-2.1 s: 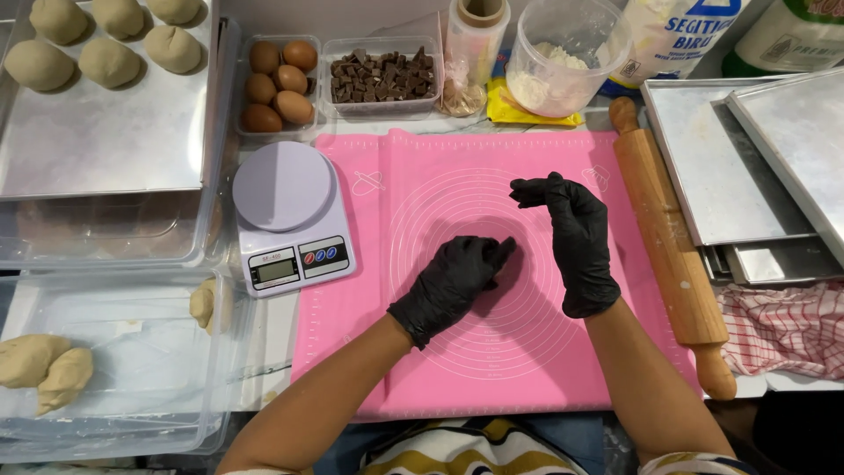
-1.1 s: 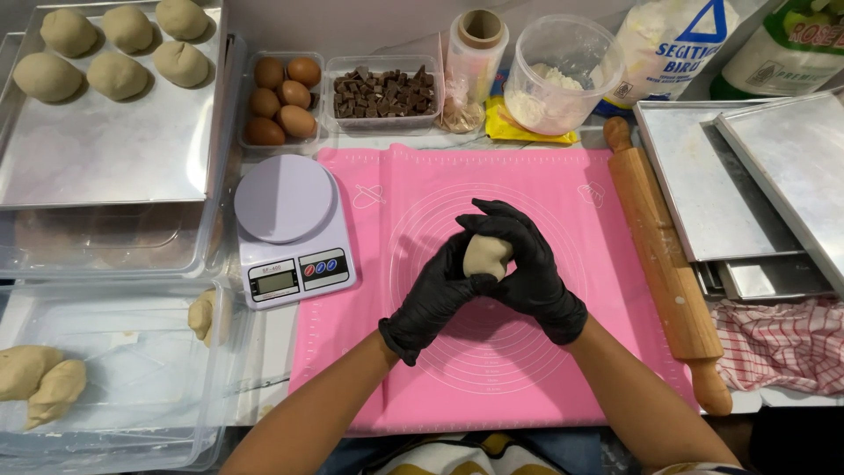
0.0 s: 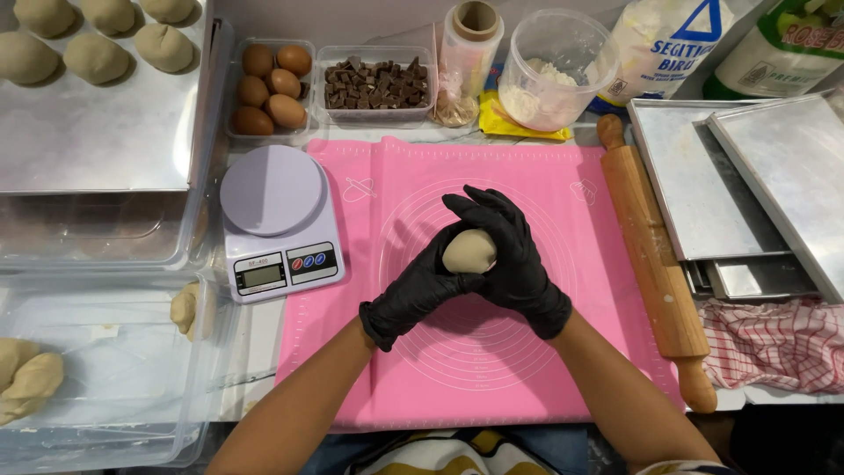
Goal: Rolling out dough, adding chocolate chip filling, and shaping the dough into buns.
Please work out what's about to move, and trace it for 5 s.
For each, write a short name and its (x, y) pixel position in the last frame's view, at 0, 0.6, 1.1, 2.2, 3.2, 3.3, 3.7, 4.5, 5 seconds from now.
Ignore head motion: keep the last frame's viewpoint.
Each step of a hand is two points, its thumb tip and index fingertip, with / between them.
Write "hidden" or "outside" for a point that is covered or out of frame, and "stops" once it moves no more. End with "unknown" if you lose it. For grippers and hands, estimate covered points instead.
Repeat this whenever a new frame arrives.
ball of beige dough: (470, 252) (470, 261) (475, 273) (475, 270) (477, 266) (477, 266) (478, 265) (469, 275) (466, 277)
left hand: (499, 280)/(479, 213) (474, 262)/(476, 268) (467, 265)/(475, 257) (471, 261)/(463, 214) (422, 217)/(412, 182) (421, 216)/(410, 182) (424, 213)/(416, 182) stops
right hand: (442, 258)/(455, 214) (443, 274)/(444, 220) (436, 275)/(453, 245) (567, 206)/(511, 179) (460, 255)/(436, 231) (436, 282)/(423, 246) (460, 293)/(454, 233) (452, 281)/(442, 243) (452, 259)/(440, 226)

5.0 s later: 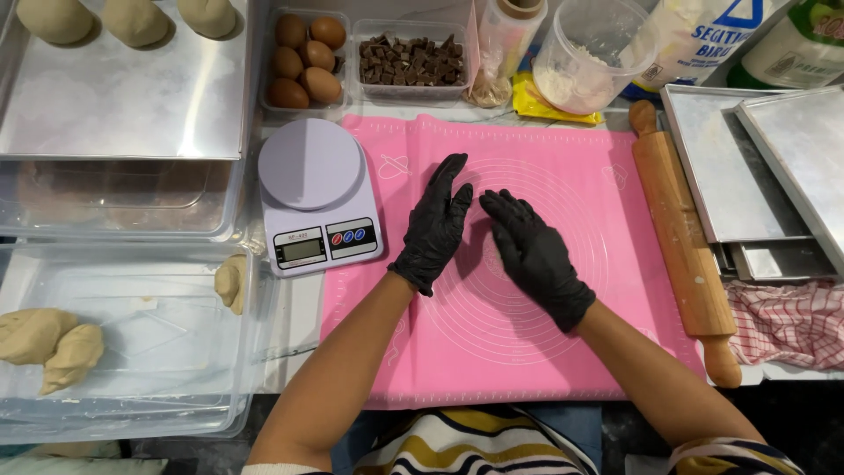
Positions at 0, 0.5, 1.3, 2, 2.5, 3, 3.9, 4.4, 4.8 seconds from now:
ball of beige dough: (511, 250) (510, 252) (495, 260) (504, 250) (510, 248) stops
left hand: (466, 186)/(461, 156) (467, 186)/(460, 155) (468, 188)/(460, 156) (469, 187)/(462, 155) (471, 199)/(474, 173) (484, 236)/(496, 215) (499, 240)/(507, 218) (489, 242)/(490, 212) (487, 247)/(490, 212)
right hand: (494, 233)/(484, 200) (578, 189)/(534, 159) (467, 283)/(467, 217) (504, 232)/(506, 188) (590, 203)/(566, 168) (554, 218)/(532, 187) (572, 205)/(540, 173) (584, 200)/(550, 166) (582, 197)/(535, 169)

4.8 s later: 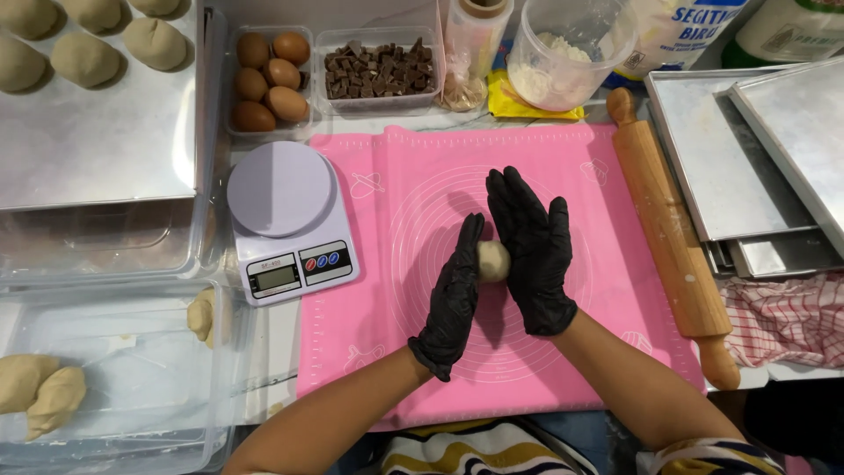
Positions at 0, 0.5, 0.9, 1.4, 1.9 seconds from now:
left hand: (464, 258)/(468, 221) (371, 219)/(384, 182) (376, 222)/(388, 178) (375, 217)/(383, 177) (487, 250)/(481, 211)
right hand: (561, 202)/(511, 174) (459, 249)/(449, 219) (466, 239)/(457, 211) (469, 239)/(463, 203) (558, 203)/(515, 179)

